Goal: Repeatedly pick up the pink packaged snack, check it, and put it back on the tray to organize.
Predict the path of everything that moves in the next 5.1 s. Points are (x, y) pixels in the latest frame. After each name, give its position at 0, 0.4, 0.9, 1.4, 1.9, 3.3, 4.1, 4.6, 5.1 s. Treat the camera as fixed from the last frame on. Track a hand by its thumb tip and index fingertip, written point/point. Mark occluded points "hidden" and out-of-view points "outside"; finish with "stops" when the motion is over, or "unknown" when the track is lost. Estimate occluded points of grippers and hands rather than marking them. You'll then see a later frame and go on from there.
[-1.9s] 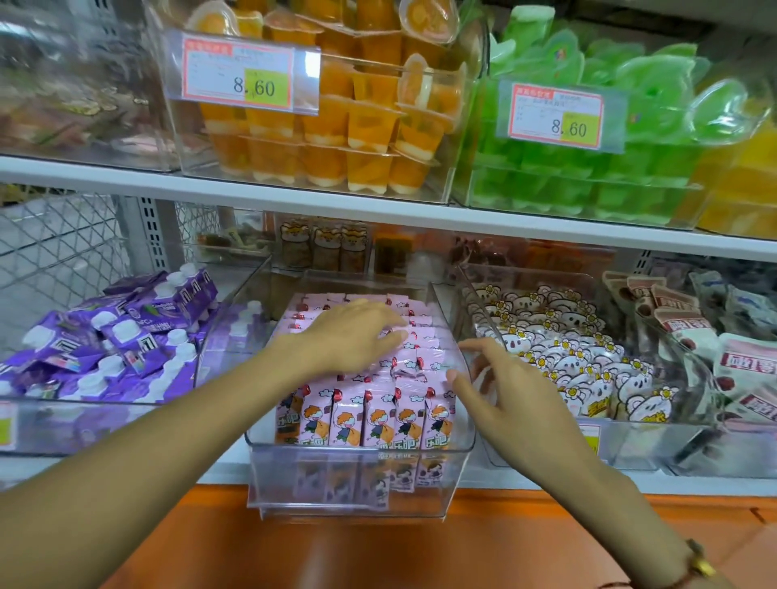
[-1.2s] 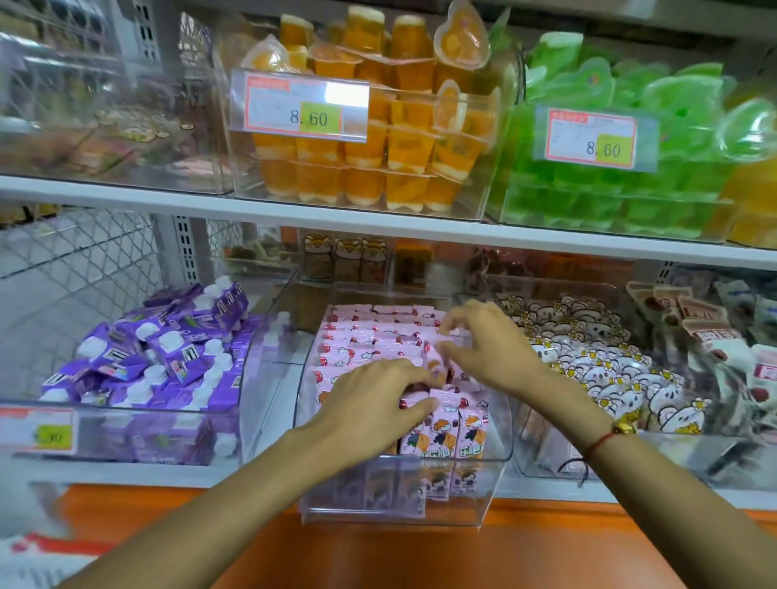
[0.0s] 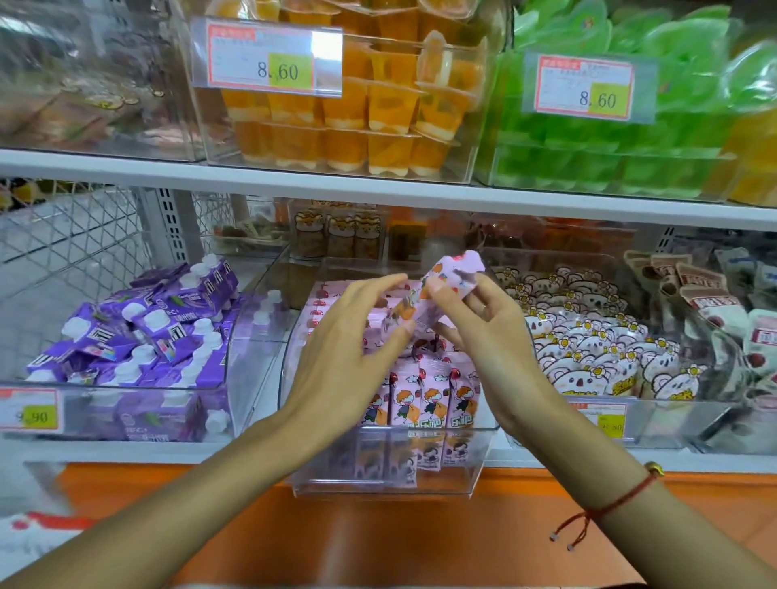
pink packaged snack bar: (431, 298) (415, 293) (416, 296) (390, 268) (414, 280) hidden hidden hidden hidden
pink packaged snack bar: hidden hidden hidden hidden hidden (432, 345) (427, 307) (412, 293) (422, 287)
left hand: (419, 320)/(413, 277) (417, 311)/(415, 282) (407, 319)/(417, 279) (396, 300)/(398, 276) (399, 309)/(385, 249) (427, 344)/(430, 329) (418, 264)/(426, 265) (421, 335)/(403, 286) (407, 316)/(409, 287)
right hand: (431, 282)/(426, 281) (427, 288)/(420, 278) (419, 311)/(422, 264) (410, 321)/(432, 246) (453, 281)/(452, 269) (476, 359)/(473, 332) (432, 315)/(439, 282) (412, 299)/(407, 284) (419, 302)/(403, 282)

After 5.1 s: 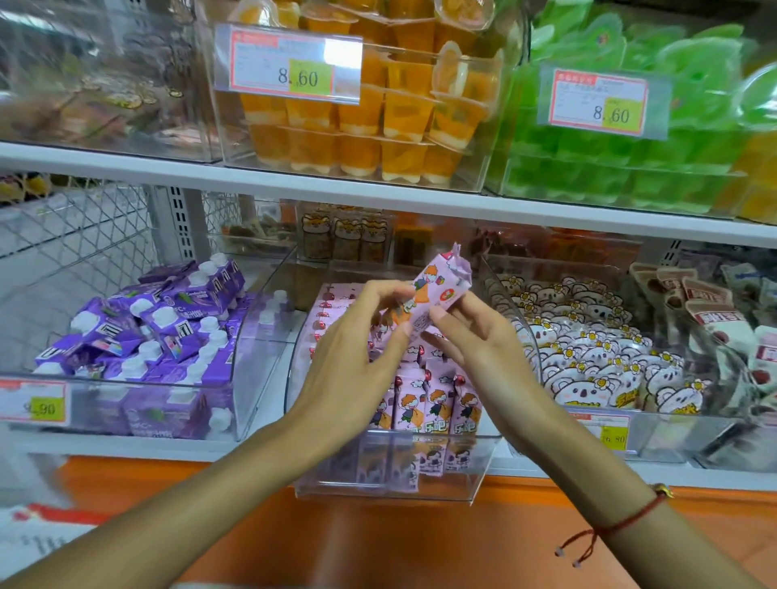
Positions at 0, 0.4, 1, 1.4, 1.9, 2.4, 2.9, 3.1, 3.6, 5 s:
pink packaged snack bar: (431, 293) (418, 301) (416, 298) (417, 286) (441, 299) (509, 275) (444, 344) (435, 359) hidden hidden
pink packaged snack bar: hidden hidden hidden hidden hidden hidden hidden hidden (438, 401) (429, 311)
left hand: (416, 322)/(418, 293) (419, 307)/(419, 287) (413, 332)/(415, 285) (419, 318)/(413, 276) (431, 322)/(434, 302) (448, 376)/(441, 344) (434, 379)/(431, 369) (432, 375)/(428, 365) (416, 365)/(430, 357) (421, 336)/(423, 293)
right hand: (428, 308)/(412, 287) (433, 299)/(426, 292) (418, 330)/(421, 293) (418, 323)/(435, 265) (463, 284)/(458, 255) (515, 266)/(554, 243) (422, 352)/(426, 326) (426, 343)/(418, 340) (432, 369)/(437, 360) (434, 313)/(452, 295)

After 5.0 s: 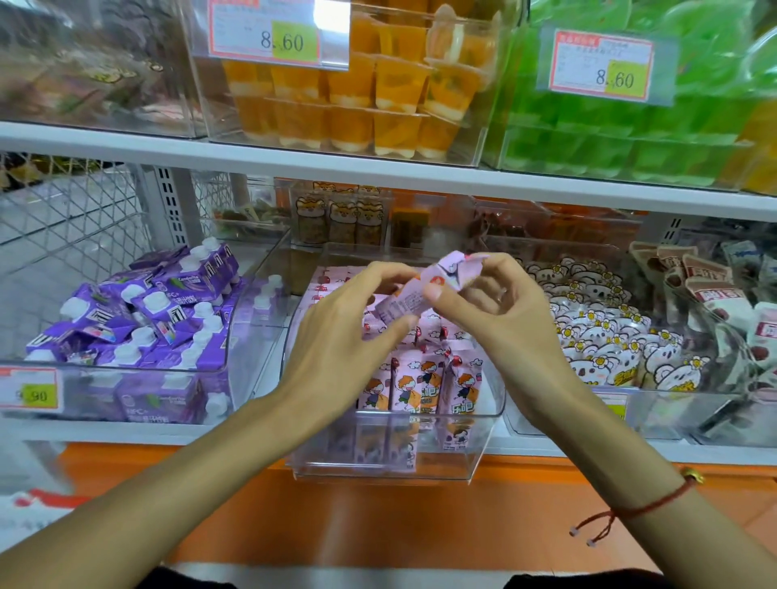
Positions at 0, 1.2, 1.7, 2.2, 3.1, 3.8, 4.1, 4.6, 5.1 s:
pink packaged snack bar: (425, 289) (414, 292) (430, 271) (432, 361) (436, 399) hidden hidden hidden hidden
pink packaged snack bar: hidden hidden hidden hidden hidden hidden (428, 238) (402, 304) (415, 295)
left hand: (417, 316)/(419, 272) (406, 318)/(410, 278) (400, 283)/(388, 233) (447, 349)/(442, 308) (425, 275)/(437, 267) (430, 249)/(428, 250) (400, 214)/(398, 216) (377, 261)/(387, 259) (433, 332)/(407, 285)
right hand: (430, 291)/(449, 274) (414, 317)/(424, 267) (454, 274)/(448, 269) (494, 328)/(484, 309) (452, 401)/(435, 384) (480, 341)/(475, 312) (487, 328)/(484, 315) (406, 297)/(397, 283) (419, 296)/(411, 290)

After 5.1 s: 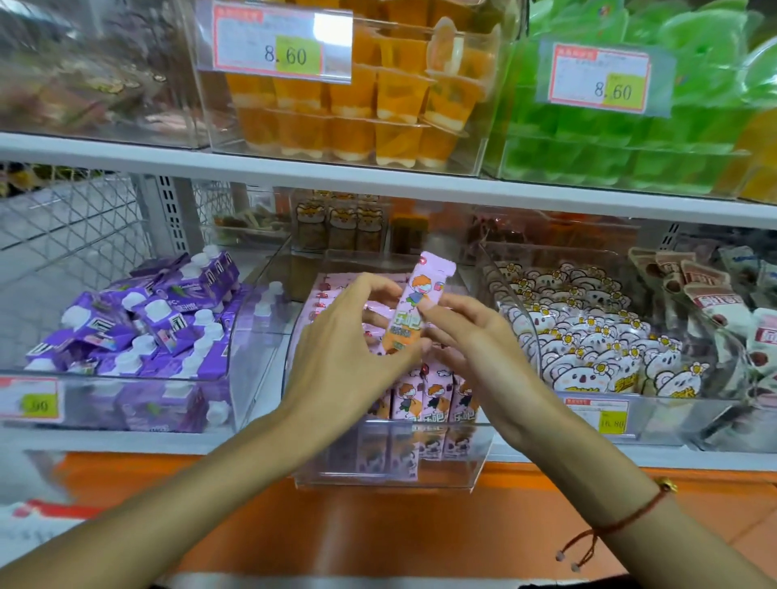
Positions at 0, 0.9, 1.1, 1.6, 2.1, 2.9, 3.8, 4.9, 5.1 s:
pink packaged snack bar: (416, 304) (422, 331) (424, 316) (421, 306) (426, 299) (412, 258) hidden hidden hidden
pink packaged snack bar: hidden hidden hidden hidden hidden hidden hidden (399, 302) (420, 308)
left hand: (435, 340)/(409, 293) (422, 310)/(433, 330) (422, 313)/(427, 307) (411, 334)/(417, 290) (412, 311)/(401, 257) (412, 260)/(393, 236) (440, 277)/(432, 284) (376, 251)/(377, 254) (392, 274)/(400, 267)
right hand: (420, 304)/(413, 298) (426, 299)/(423, 314) (429, 304)/(427, 289) (423, 336)/(427, 283) (456, 296)/(443, 292) (431, 388)/(422, 353) (432, 393)/(422, 362) (430, 331)/(430, 307) (419, 330)/(410, 306)

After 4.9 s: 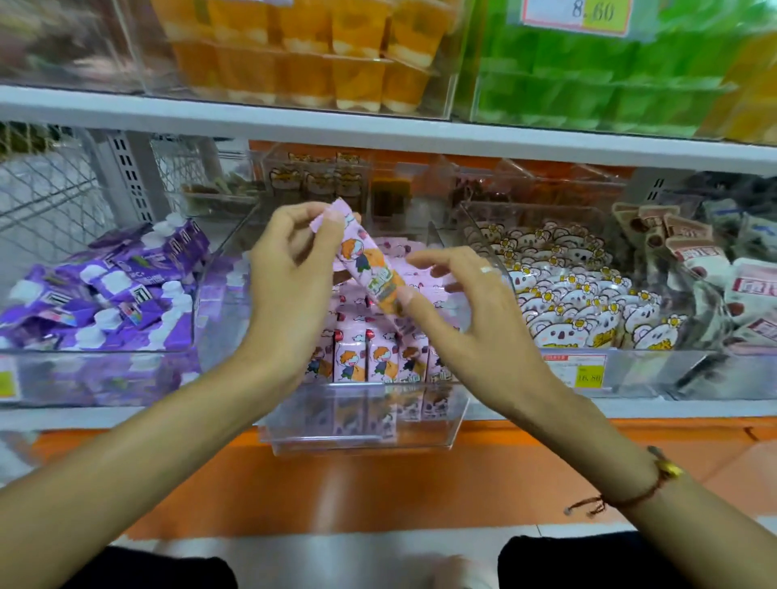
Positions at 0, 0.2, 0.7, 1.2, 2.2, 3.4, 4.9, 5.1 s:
pink packaged snack bar: (365, 260) (388, 265) (407, 259) (406, 266) (371, 232) (400, 227) hidden hidden
pink packaged snack bar: hidden hidden hidden hidden hidden hidden (420, 237) (409, 216)
left hand: (337, 204)/(340, 208) (357, 229)/(366, 222) (413, 293)/(393, 253) (408, 267)/(416, 257) (386, 250)/(379, 243) (401, 224)/(388, 200) (426, 211)/(422, 212) (394, 185)/(397, 184)
right hand: (399, 289)/(401, 265) (388, 288)/(380, 264) (411, 258)/(394, 256) (415, 261)/(408, 256) (384, 280)/(408, 229) (386, 356)/(378, 323) (422, 328)/(406, 321) (447, 299)/(429, 293)

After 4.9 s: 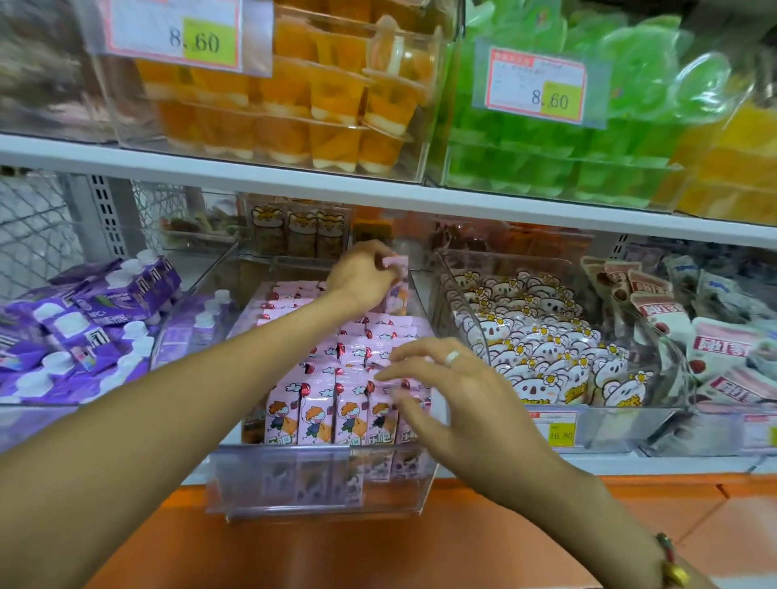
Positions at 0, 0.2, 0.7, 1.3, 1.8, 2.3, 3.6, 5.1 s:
pink packaged snack bar: (396, 285) (382, 269) (343, 320) (356, 325) (358, 323) (356, 335) (374, 302) hidden
left hand: (401, 261)/(398, 261) (368, 238)/(372, 237) (309, 286)/(308, 252) (363, 349)/(359, 302) (370, 333)/(377, 307) (362, 332)/(371, 313) (346, 318)/(344, 284) (390, 298)/(395, 300)
right hand: (391, 387)/(375, 378) (417, 358)/(398, 350) (342, 334)/(337, 308) (360, 326)/(343, 302) (370, 321)/(368, 313) (367, 323)/(363, 280) (435, 304)/(433, 297) (438, 376)/(433, 350)

